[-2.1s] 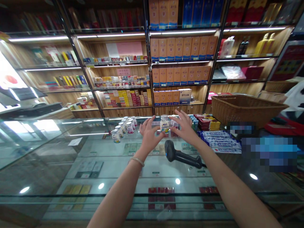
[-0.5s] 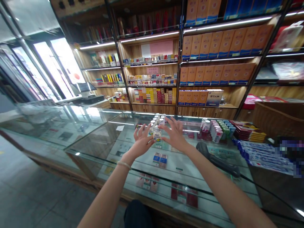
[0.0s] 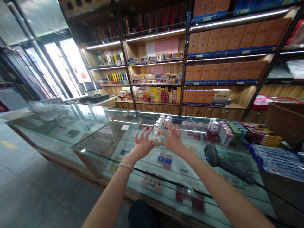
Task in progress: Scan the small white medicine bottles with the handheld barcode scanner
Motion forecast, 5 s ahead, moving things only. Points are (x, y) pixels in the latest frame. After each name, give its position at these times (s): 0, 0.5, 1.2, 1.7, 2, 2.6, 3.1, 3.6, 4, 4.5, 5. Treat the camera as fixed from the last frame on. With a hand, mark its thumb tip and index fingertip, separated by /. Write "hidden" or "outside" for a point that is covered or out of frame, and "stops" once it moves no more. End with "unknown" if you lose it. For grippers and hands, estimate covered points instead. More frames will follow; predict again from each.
white bottle with yellow-green label: (156, 139) (155, 141) (153, 137) (153, 134) (153, 133) (153, 131) stops
left hand: (153, 144)/(156, 142) (152, 147)/(154, 144) (150, 142)/(149, 140) (150, 140)/(150, 138) (150, 139)/(150, 138) (150, 139)/(149, 132) (152, 140)/(147, 126) (152, 136)/(148, 124) (155, 137)/(153, 125) (170, 134)/(169, 122) (188, 132)/(186, 120)

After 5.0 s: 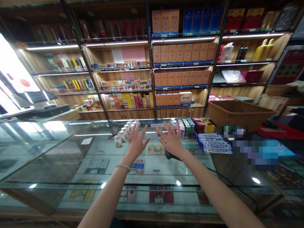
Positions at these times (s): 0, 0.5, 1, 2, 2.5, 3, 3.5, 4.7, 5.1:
left hand: (148, 137)/(146, 126) (159, 135)/(157, 125) (165, 133)/(164, 123) (166, 132)/(165, 123) (169, 127)/(168, 118) (170, 125)/(169, 117) (171, 127)/(171, 121) (168, 132)/(169, 131) (169, 133)/(168, 133)
right hand: (159, 139)/(157, 128) (171, 136)/(169, 126) (175, 135)/(174, 125) (177, 135)/(176, 126) (180, 129)/(179, 121) (178, 121)/(178, 116) (175, 121)/(174, 119) (172, 128)/(172, 127) (172, 130)/(172, 128)

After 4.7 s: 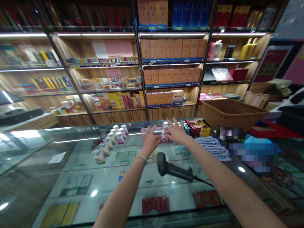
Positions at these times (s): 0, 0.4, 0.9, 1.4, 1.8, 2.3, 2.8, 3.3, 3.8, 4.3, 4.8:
white bottle with pink label: (164, 137) (164, 137) (164, 137) (158, 135) (158, 138) (158, 140) (159, 142) (158, 143) (159, 143) (161, 141) (158, 142)
left hand: (161, 140)/(162, 137) (162, 141)/(161, 140) (162, 142)/(162, 143) (156, 140)/(156, 139) (154, 145)/(154, 144) (154, 145)/(154, 145) (157, 147)/(156, 147) (159, 149)/(156, 150) (157, 148)/(158, 149) (158, 147)/(158, 145) (151, 144)/(152, 146)
right hand: (165, 136)/(165, 134) (166, 137)/(165, 135) (166, 135)/(164, 134) (161, 130)/(160, 128) (161, 133)/(158, 132) (160, 153)/(159, 131) (162, 152)/(160, 133) (160, 156)/(157, 136) (160, 155)/(160, 135) (161, 150)/(165, 133) (167, 142)/(165, 132)

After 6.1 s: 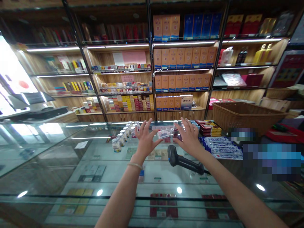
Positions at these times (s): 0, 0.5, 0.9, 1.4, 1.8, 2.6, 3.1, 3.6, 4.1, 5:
black handheld barcode scanner: (182, 161) (182, 161) (178, 156) (184, 146) (182, 150) (184, 146) (178, 153) (177, 159) (180, 164) (180, 164)
right hand: (175, 137)/(174, 125) (178, 169)/(179, 150) (179, 162)/(179, 155) (184, 155)/(180, 149) (182, 160)/(178, 148) (186, 154)/(183, 145) (180, 158)/(180, 152) (178, 164)/(177, 156) (177, 143)/(178, 134) (173, 131)/(171, 130)

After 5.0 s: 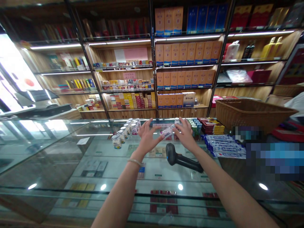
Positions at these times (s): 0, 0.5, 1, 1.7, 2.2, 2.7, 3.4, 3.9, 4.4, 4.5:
white bottle with pink label: (168, 132) (166, 130) (167, 131) (168, 130) (150, 131) (132, 136) (128, 149) stops
left hand: (164, 136)/(160, 128) (165, 136)/(161, 132) (168, 137)/(163, 131) (164, 134)/(164, 132) (146, 137)/(147, 136) (128, 143)/(129, 142) (124, 154)/(126, 153) (122, 154)/(122, 142) (125, 154)/(125, 143) (125, 153)/(125, 142)
right hand: (173, 128)/(171, 127) (173, 128)/(173, 125) (170, 129)/(171, 129) (170, 130)/(170, 128) (152, 131)/(152, 128) (134, 136)/(135, 133) (131, 149)/(131, 146) (134, 153)/(131, 140) stops

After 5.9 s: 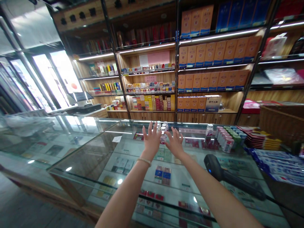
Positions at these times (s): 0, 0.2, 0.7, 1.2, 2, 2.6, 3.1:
left hand: (158, 138)/(161, 133) (158, 138)/(160, 132) (158, 137)/(160, 132) (158, 138)/(159, 126) (160, 139)/(159, 123) unknown
right hand: (167, 142)/(165, 133) (167, 141)/(165, 133) (168, 141)/(165, 132) (167, 141)/(165, 129) (169, 139)/(170, 122) (180, 138)/(180, 121) (201, 137)/(200, 122)

